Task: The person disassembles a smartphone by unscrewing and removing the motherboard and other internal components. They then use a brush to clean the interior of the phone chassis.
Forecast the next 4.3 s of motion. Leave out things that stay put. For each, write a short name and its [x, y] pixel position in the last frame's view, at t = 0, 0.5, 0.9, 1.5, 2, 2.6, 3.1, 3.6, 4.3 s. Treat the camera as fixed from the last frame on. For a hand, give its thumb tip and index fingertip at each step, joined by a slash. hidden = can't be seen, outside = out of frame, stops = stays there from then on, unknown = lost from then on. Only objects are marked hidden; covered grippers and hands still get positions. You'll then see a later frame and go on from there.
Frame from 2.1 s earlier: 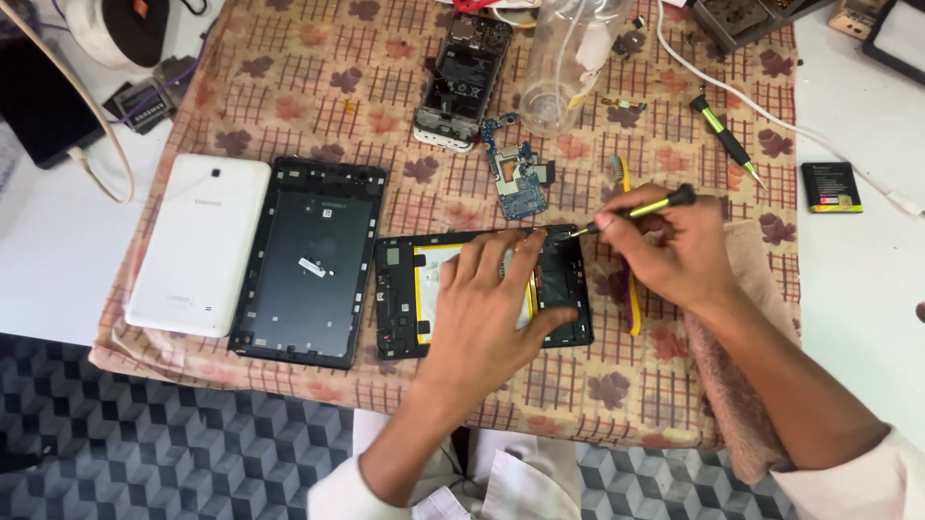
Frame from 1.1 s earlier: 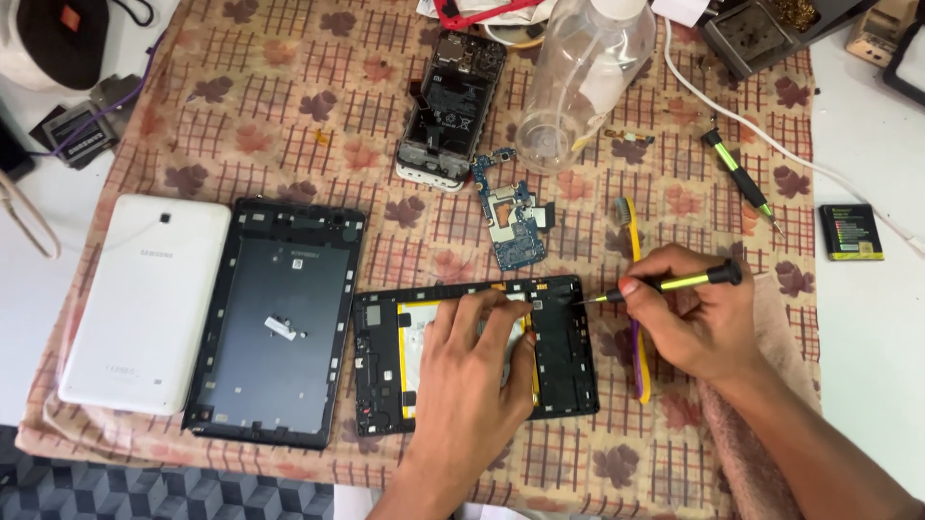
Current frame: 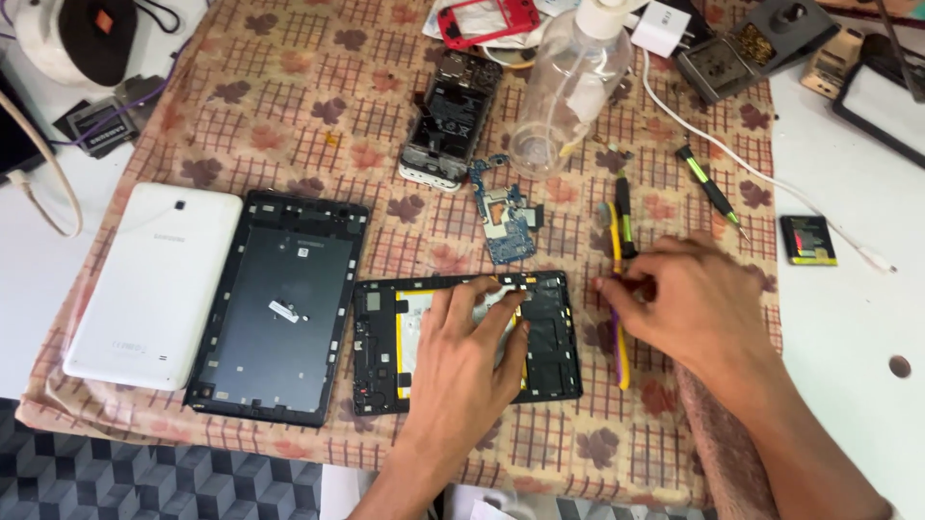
yellow and purple toothbrush: [617, 295] [649, 267] [582, 368] [570, 349] [569, 350] [574, 365] [581, 352] [578, 339] [588, 351]
left hand: [520, 330]/[515, 294] [528, 334]/[508, 296] [517, 337]/[510, 295] [514, 338]/[514, 292] [525, 336]/[510, 295] [523, 335]/[509, 295] [524, 335]/[512, 295] [525, 335]/[512, 295] [519, 349]/[526, 289]
right hand: [615, 291]/[641, 290] [661, 306]/[657, 293] [574, 391]/[579, 353] [562, 377]/[564, 343] [565, 381]/[562, 365] [562, 385]/[564, 350] [575, 375]/[577, 340] [575, 369]/[574, 337] [582, 377]/[587, 343]

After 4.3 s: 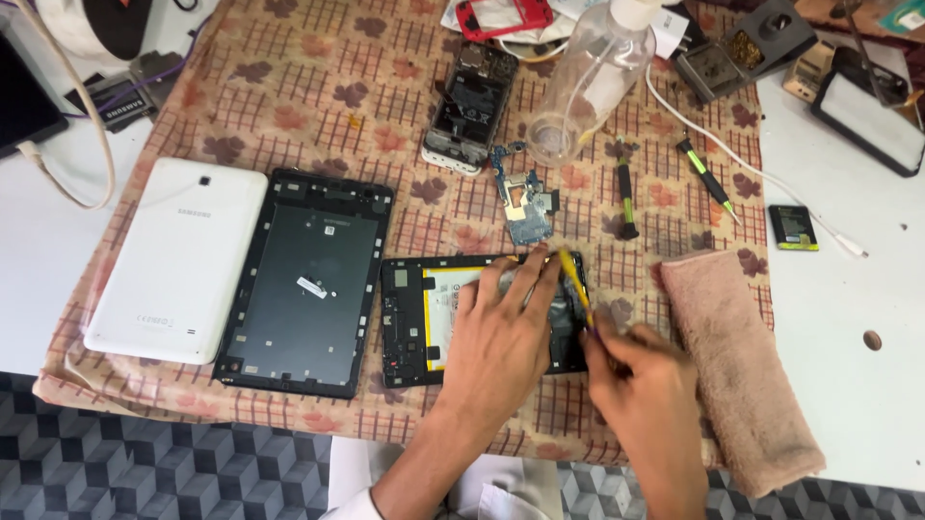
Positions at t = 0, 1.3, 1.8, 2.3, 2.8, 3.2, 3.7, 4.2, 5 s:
yellow and purple toothbrush: [594, 326] [586, 339] [574, 322] [580, 339] [575, 318] [578, 328] [630, 281] [633, 274] [690, 278]
left hand: [535, 321]/[544, 263] [546, 309]/[537, 292] [541, 306]/[541, 291] stops
right hand: [592, 349]/[596, 317] [581, 356]/[580, 331] [577, 353]/[583, 348] [584, 363]/[582, 340] [574, 346]/[575, 312] [580, 343]/[583, 317] [647, 297]/[628, 275] [642, 296]/[627, 285] [699, 300]/[688, 278]

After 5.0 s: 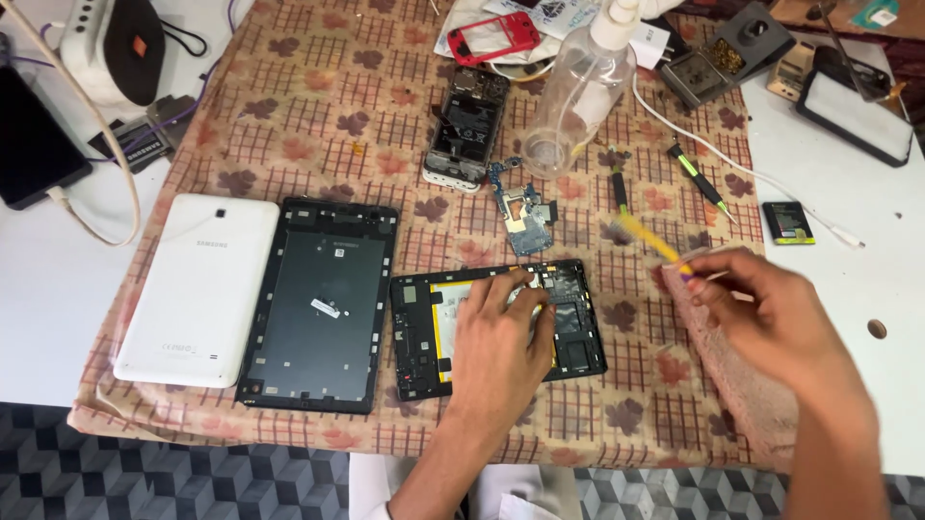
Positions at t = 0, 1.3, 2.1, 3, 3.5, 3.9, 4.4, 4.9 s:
yellow and purple toothbrush: [692, 274] [625, 326] [622, 332] [644, 288] [604, 275] [602, 295] [623, 314] [606, 334]
right hand: [703, 295]/[691, 275] [624, 344]/[619, 325] [616, 345]/[613, 321] [634, 304]/[618, 293] [608, 278]/[600, 271] [605, 307]/[594, 295] [618, 329]/[613, 282] [604, 345]/[594, 313]

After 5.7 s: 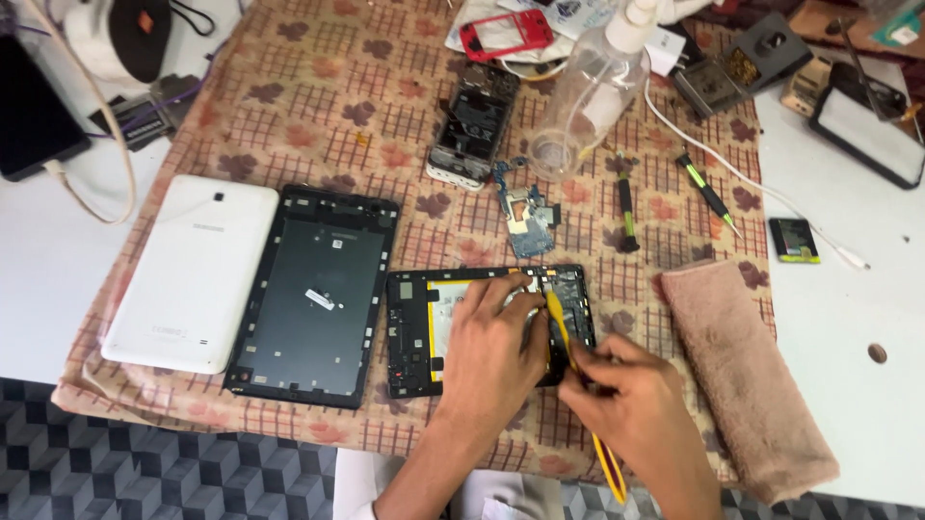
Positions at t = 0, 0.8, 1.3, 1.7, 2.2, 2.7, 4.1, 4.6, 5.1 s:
yellow and purple toothbrush: [581, 381] [578, 368] [575, 367] [578, 362] [576, 356] [591, 362] [615, 364] [610, 361] [602, 362]
right hand: [568, 377]/[571, 345] [569, 373]/[576, 342] [570, 380]/[571, 359] [569, 372]/[568, 353] [568, 359]/[570, 334] [581, 367]/[585, 335] [599, 360]/[604, 340] [599, 377]/[609, 352] [582, 370]/[588, 362]

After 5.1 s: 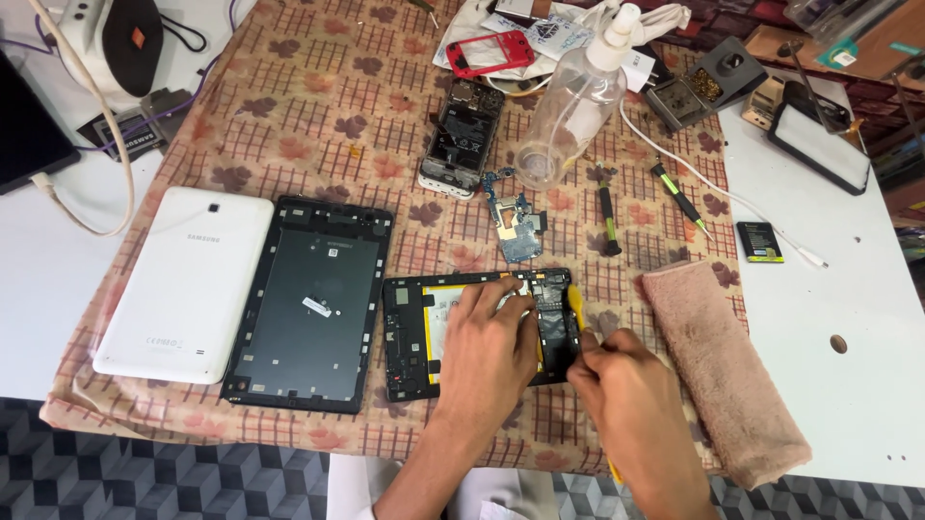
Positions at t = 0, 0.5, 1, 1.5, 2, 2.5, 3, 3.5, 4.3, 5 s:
yellow and purple toothbrush: [590, 361] [593, 349] [615, 347] [574, 369] [581, 396] [582, 384] [580, 411] [566, 412] [586, 396] [592, 379]
right hand: [571, 370]/[577, 363] [579, 357]/[586, 334] [594, 345]/[597, 330] [566, 362]/[563, 339] [570, 396]/[567, 365] [571, 391]/[571, 361] [567, 428]/[568, 390] [559, 445]/[564, 402] [574, 390]/[569, 360] [589, 383]/[591, 355]

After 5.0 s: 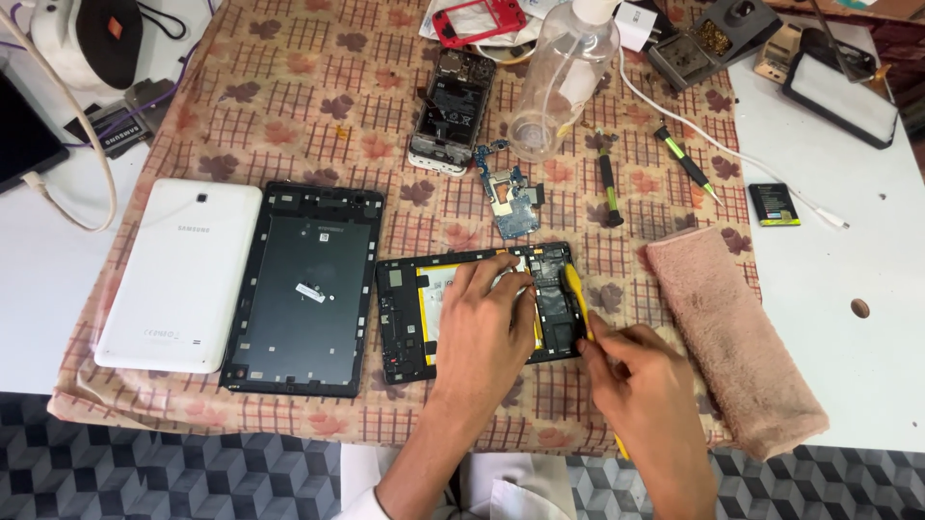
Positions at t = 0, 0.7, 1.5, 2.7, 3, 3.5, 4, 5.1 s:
yellow and purple toothbrush: [594, 350] [599, 350] [620, 411] [581, 378] [591, 365] [599, 387] [579, 366] [586, 416]
left hand: [526, 295]/[525, 280] [527, 296]/[525, 282] [526, 300]/[526, 289] [77, 235]/[59, 200] [34, 102]/outside [29, 86]/outside [389, 326]/[380, 309] [526, 341]/[524, 262]
right hand: [592, 354]/[593, 325] [591, 354]/[594, 343] [615, 412]/[617, 403] [581, 397]/[571, 365] [600, 388]/[593, 360] [604, 387]/[603, 365] [581, 394]/[568, 376] [579, 426]/[575, 384]

